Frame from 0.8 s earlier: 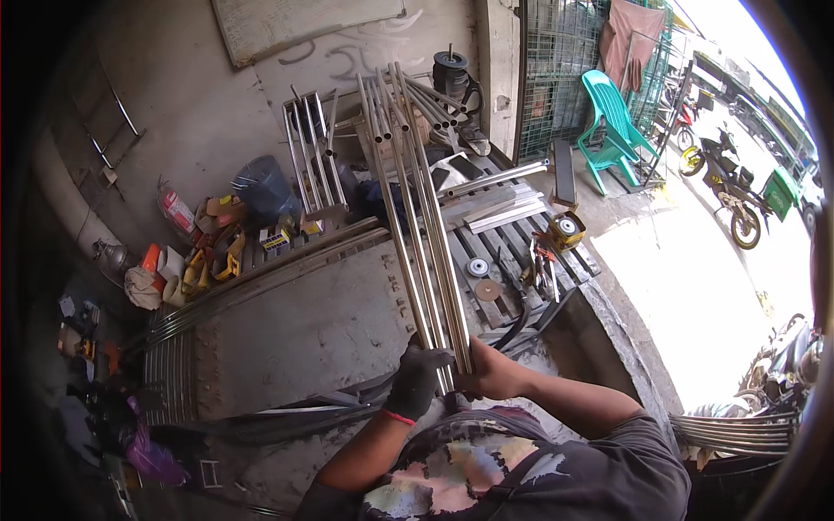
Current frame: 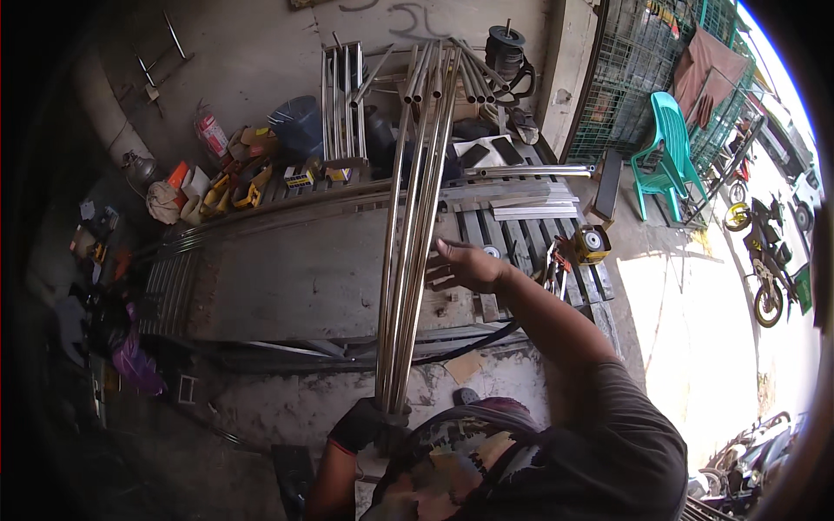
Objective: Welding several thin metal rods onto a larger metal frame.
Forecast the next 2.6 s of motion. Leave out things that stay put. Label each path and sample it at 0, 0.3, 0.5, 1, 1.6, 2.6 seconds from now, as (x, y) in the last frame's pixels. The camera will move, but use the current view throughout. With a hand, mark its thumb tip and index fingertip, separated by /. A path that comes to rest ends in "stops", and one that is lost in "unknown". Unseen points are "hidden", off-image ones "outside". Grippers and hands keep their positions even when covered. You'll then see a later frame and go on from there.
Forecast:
bundle of long steel tubes: (414, 224) (410, 241) (403, 266) (364, 333) (367, 314) (333, 278)
left hand: (404, 422)/(408, 415) (403, 445)/(403, 440) (395, 473)/(385, 461) (341, 499)/(337, 496) (261, 442)/(259, 430) (220, 280)/(233, 272)
right hand: (439, 242)/(420, 255) (425, 180)/(392, 192) (410, 206)/(382, 220) (367, 277)/(360, 286) (383, 278)/(381, 281) (360, 273)/(354, 274)

